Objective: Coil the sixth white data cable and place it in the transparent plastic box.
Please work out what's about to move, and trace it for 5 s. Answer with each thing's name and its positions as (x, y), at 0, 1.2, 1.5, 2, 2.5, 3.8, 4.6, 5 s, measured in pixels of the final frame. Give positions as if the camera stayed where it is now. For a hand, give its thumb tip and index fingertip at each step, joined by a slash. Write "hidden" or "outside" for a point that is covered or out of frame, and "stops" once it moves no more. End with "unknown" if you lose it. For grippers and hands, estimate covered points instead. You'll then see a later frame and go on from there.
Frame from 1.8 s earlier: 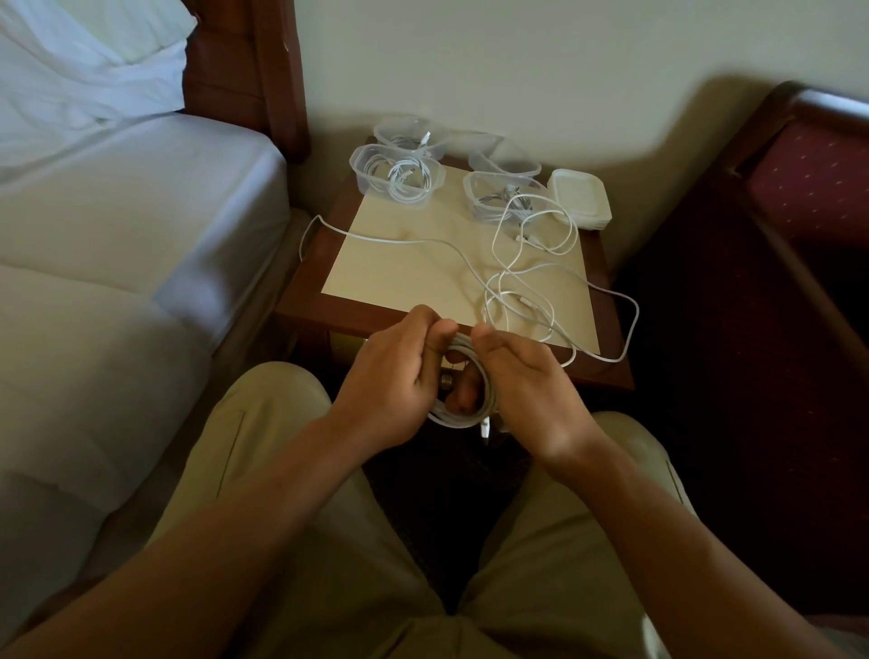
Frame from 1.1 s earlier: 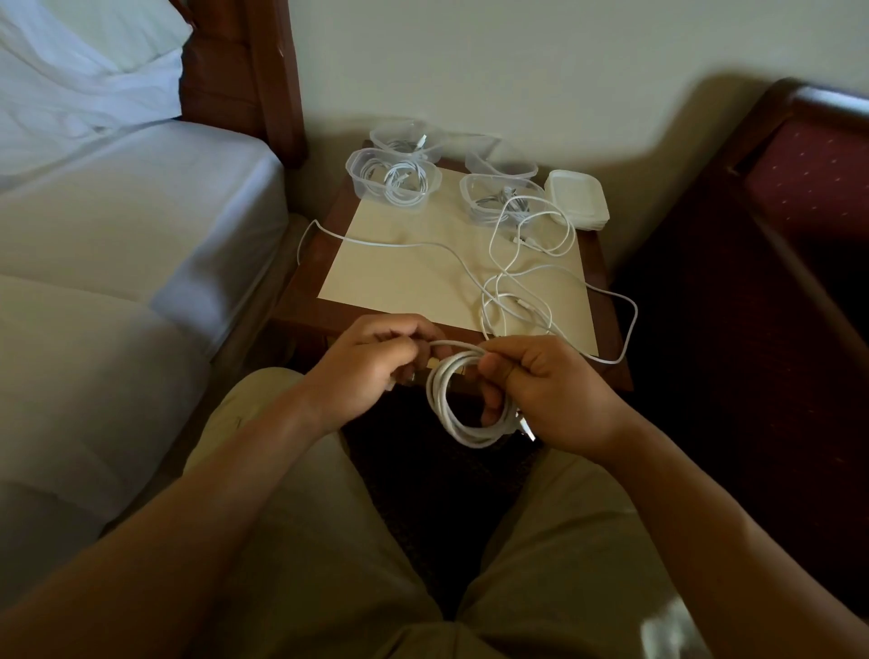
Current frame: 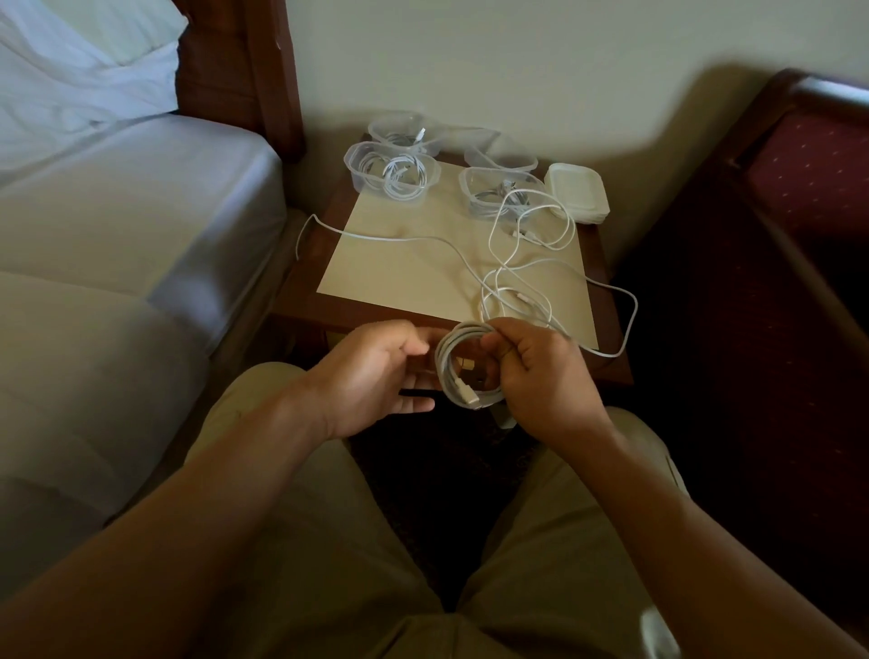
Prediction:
white data cable: (470, 365) (470, 387) (458, 394) (458, 387) (458, 383) (459, 372) (445, 376) (451, 373)
left hand: (429, 346)/(467, 350) (459, 360)/(470, 373) (450, 338)/(468, 381) (446, 332)/(450, 370) (436, 326)/(449, 369) (471, 358)/(471, 354) (428, 350)/(445, 325) (451, 354)/(452, 336)
right hand: (494, 335)/(476, 356) (502, 358)/(488, 374) (465, 358)/(463, 378) (494, 373)/(474, 359) (458, 369)/(474, 356) (497, 404)/(472, 377) (471, 371)/(470, 396) (473, 357)/(454, 376)

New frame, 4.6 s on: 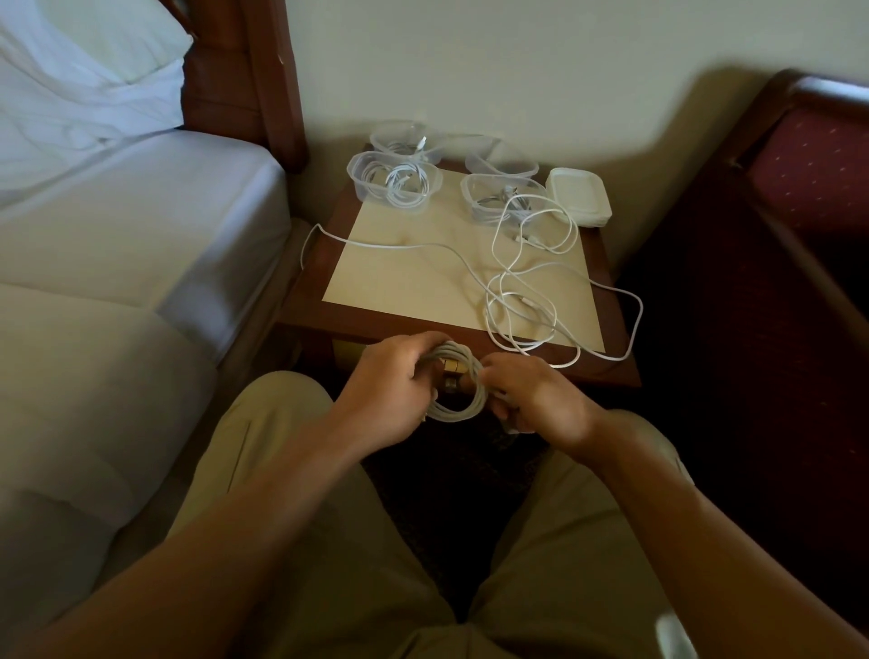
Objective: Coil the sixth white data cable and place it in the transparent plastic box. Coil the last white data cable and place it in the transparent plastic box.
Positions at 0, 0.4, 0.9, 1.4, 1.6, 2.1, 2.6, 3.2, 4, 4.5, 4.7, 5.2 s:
white data cable: (452, 382) (457, 379) (468, 397) (466, 358) (463, 311) (472, 179) (437, 102) (413, 139) stops
white data cable: (474, 276) (474, 276) (474, 276) (474, 276) (474, 276) (474, 276) (474, 276) (474, 276) (474, 276) (474, 276) (474, 276) (563, 312)
left hand: (435, 356)/(450, 331) (457, 360)/(458, 342) (446, 390)/(476, 381) (428, 341)/(454, 330) (430, 305)/(447, 290) (437, 162)/(448, 174) (394, 126)/(397, 114) (383, 145)/(390, 141) (384, 136)/(390, 123) (469, 200)/(486, 189) (510, 280)/(528, 271) (550, 334)/(556, 328)
right hand: (477, 377)/(477, 402) (479, 362)/(461, 382) (494, 379)/(486, 407) (494, 352)/(482, 353) (488, 317)/(481, 310) (496, 196)/(488, 197) (456, 111)/(453, 113) (428, 130)/(430, 132) (430, 128)/(423, 129) (506, 144)/(494, 139) (537, 206)/(528, 200) (583, 297)/(564, 291)

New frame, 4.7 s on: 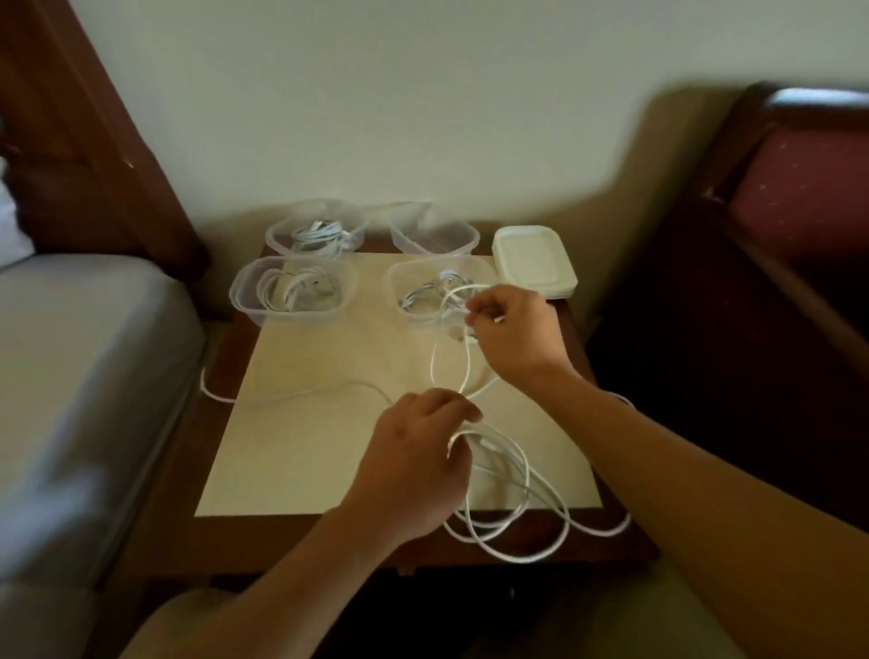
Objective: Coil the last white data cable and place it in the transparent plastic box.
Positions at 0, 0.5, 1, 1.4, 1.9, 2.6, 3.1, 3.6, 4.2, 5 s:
white data cable: (482, 469) (511, 472) (476, 401) (446, 519) (440, 505) (326, 418) (312, 426) (309, 464) (335, 473) (401, 521)
thin white cable: (466, 374) (466, 374) (466, 374) (466, 374) (466, 374) (466, 374) (466, 374) (467, 415) (471, 427) (479, 489)
left hand: (457, 440)/(480, 419) (526, 513)/(533, 494) (397, 427)/(392, 415) (339, 575)/(409, 521) (411, 577)/(431, 475) (337, 453)/(379, 496) (254, 418)/(296, 466) (254, 443)/(297, 502) (270, 484)/(315, 537) (381, 546)/(300, 500)
right hand: (480, 314)/(467, 306) (562, 437)/(535, 426) (586, 461)/(566, 457) (600, 471)/(563, 431) (570, 497)/(535, 448) (491, 537)/(472, 449) (521, 518)/(510, 478) (524, 506)/(510, 479) (488, 529)/(480, 545) (617, 544)/(610, 504)

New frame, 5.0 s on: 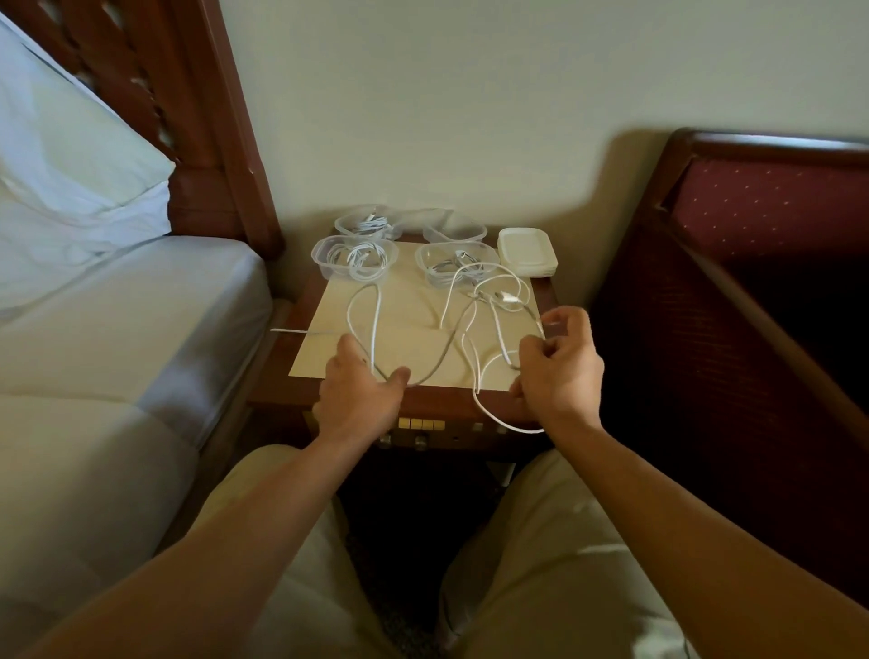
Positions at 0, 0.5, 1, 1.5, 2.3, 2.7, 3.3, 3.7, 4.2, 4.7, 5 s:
white data cable: (421, 379) (367, 361) (380, 442) (408, 419) (436, 456) (414, 445) (404, 453) (452, 423) (443, 467) (406, 457) (434, 413)
left hand: (411, 365)/(364, 343) (384, 380)/(301, 308) (368, 390)/(400, 329) (421, 367)/(427, 371) (439, 451)/(420, 455) (394, 397)/(406, 404) (420, 389)/(428, 417) (446, 448)/(464, 459) (406, 419)/(406, 431) (389, 389)/(398, 414) (413, 408)/(428, 449)
right hand: (539, 341)/(536, 322) (440, 385)/(445, 379) (413, 391)/(424, 427) (447, 359)/(404, 384) (454, 392)/(448, 413) (427, 399)/(411, 439) (433, 367)/(409, 400) (469, 356)/(433, 365) (442, 439)/(444, 484) (417, 393)/(394, 438) (456, 355)/(418, 361)

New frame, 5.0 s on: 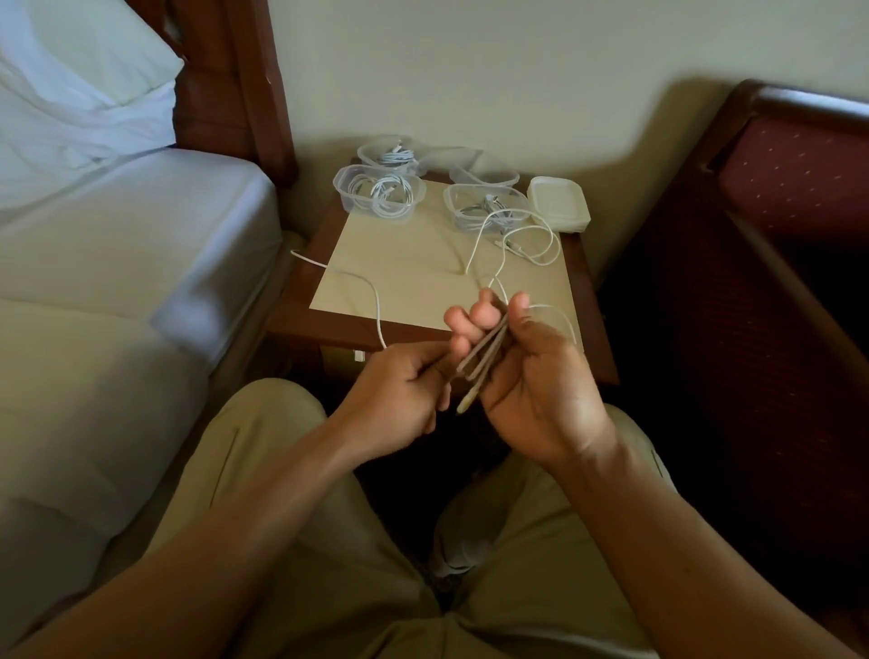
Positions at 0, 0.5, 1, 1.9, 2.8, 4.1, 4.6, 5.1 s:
white data cable: (483, 353) (480, 369) (449, 409) (454, 387) (473, 425) (515, 306) (474, 426) (430, 407)
left hand: (456, 347)/(476, 388) (453, 371)/(421, 371) (439, 328)/(449, 341) (455, 338)/(473, 369) (450, 379)/(420, 371) (474, 398)/(479, 417) (446, 371)/(440, 357) (432, 339)/(437, 349)
right hand: (512, 295)/(473, 298) (477, 362)/(476, 386) (455, 347)/(440, 386) (474, 317)/(444, 345) (450, 379)/(436, 429) (497, 305)/(482, 323) (451, 362)/(438, 419) (460, 335)/(424, 379)

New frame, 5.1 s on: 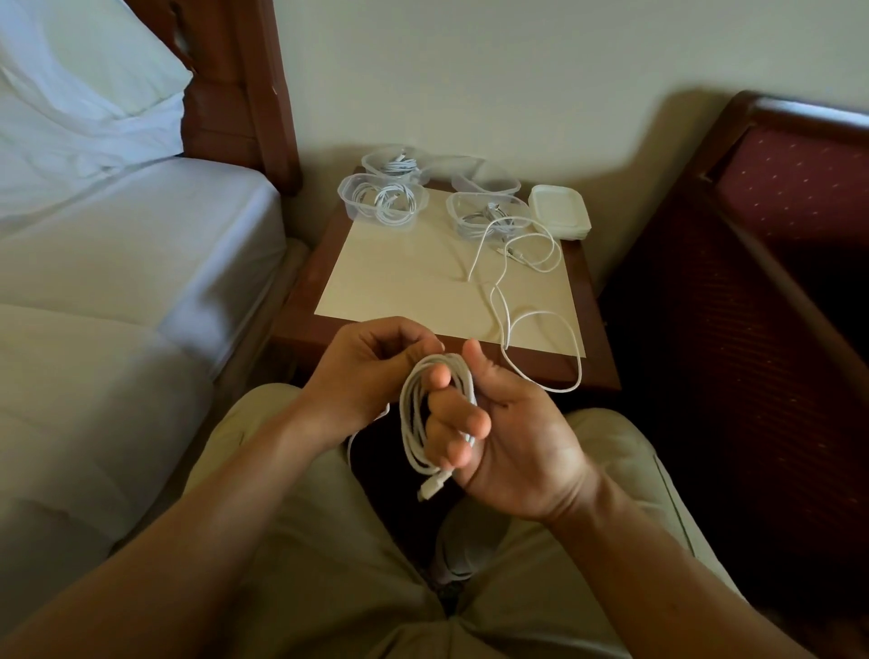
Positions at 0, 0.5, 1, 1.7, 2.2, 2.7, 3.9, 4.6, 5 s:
white data cable: (434, 412) (494, 343) (466, 373) (463, 405) (459, 402) (456, 406) (452, 390) (457, 385) (450, 397)
left hand: (437, 345)/(441, 355) (471, 381)/(485, 401) (458, 406)/(435, 405) (440, 338)/(443, 382) (442, 341)/(447, 373) (445, 345)/(444, 368) (416, 353)/(443, 345) (427, 371)/(452, 365) (429, 394)/(447, 381)
right hand: (464, 341)/(429, 384) (525, 274)/(474, 299) (459, 384)/(465, 423) (477, 318)/(448, 398) (475, 312)/(447, 388) (479, 310)/(463, 376) (477, 356)/(475, 389) (484, 358)/(478, 379) (477, 368)/(473, 394)

